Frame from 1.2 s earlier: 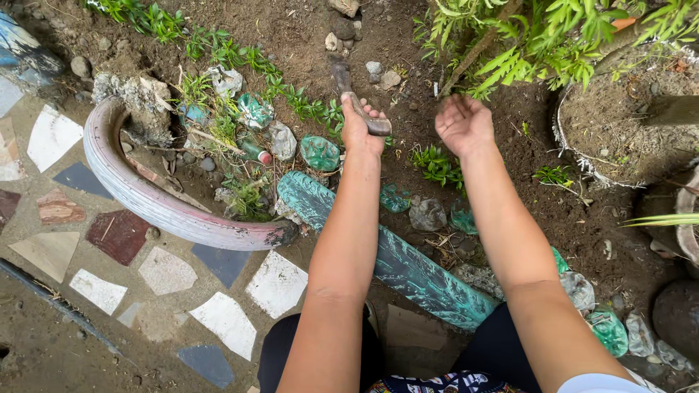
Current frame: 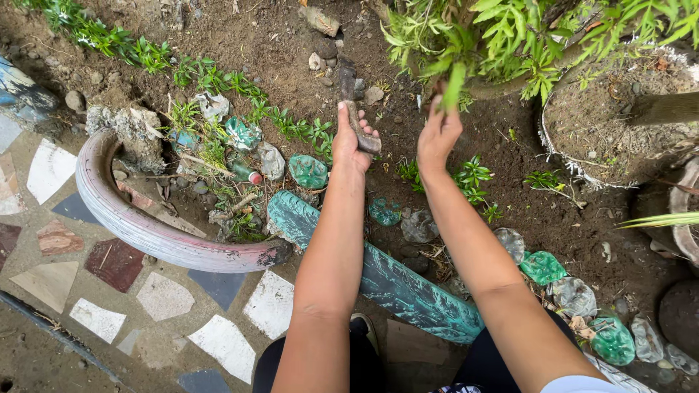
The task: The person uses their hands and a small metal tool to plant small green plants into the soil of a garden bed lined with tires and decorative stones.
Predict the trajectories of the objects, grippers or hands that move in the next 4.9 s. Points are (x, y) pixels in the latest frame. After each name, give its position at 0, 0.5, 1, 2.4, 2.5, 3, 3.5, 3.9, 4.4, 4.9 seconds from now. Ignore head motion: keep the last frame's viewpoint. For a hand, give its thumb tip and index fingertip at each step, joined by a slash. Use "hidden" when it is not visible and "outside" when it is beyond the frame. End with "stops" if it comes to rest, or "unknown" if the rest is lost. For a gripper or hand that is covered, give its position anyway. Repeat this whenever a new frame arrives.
metal garden knife with wooden handle: (351, 104) (352, 100) (389, 121) (411, 131) (410, 132) (455, 153) (572, 218) (534, 228) (536, 236) (539, 221)
small green plant cutting: (549, 184) (549, 184) (549, 184) (549, 184) (549, 184) (549, 184) (549, 184) (549, 184) (549, 184) (547, 202)
left hand: (338, 104)/(361, 112) (340, 101)/(363, 111) (399, 129)/(371, 126) (408, 147)/(389, 130) (406, 147)/(388, 130) (447, 170)/(446, 148) (559, 238)/(548, 224) (533, 242)/(517, 233) (532, 242)/(522, 237) (539, 236)/(527, 222)
right hand: (436, 100)/(436, 89) (416, 88)/(433, 68) (478, 119)/(485, 113) (478, 120)/(475, 115) (482, 122)/(480, 117) (555, 167)/(550, 152) (526, 249)/(520, 230) (532, 243)/(526, 231) (541, 245)/(534, 239) (568, 214)/(569, 207)

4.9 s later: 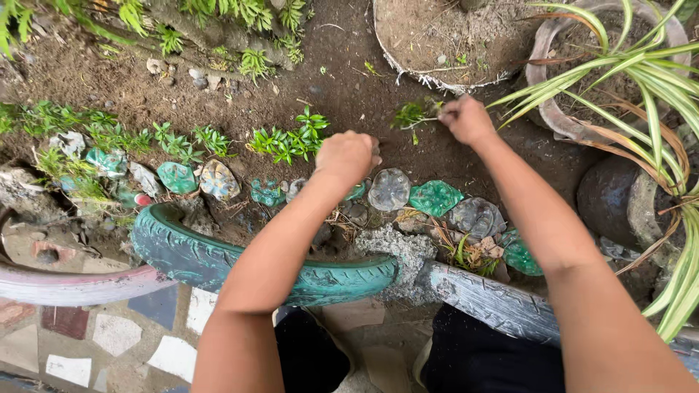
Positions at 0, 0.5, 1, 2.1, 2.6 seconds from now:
metal garden knife with wooden handle: (376, 147) (348, 100) (407, 100) (408, 122) (347, 37)
small green plant cutting: (418, 117) (452, 132) (433, 162) (405, 167) (407, 173)
left hand: (378, 162)/(368, 152) (344, 113)/(346, 92) (394, 127)/(399, 84) (397, 143)/(380, 72) (360, 91)/(352, 67)
right hand: (442, 121)/(443, 113) (451, 90)/(441, 95) (425, 108)/(420, 115) (415, 129)/(408, 120) (418, 134)/(411, 125)

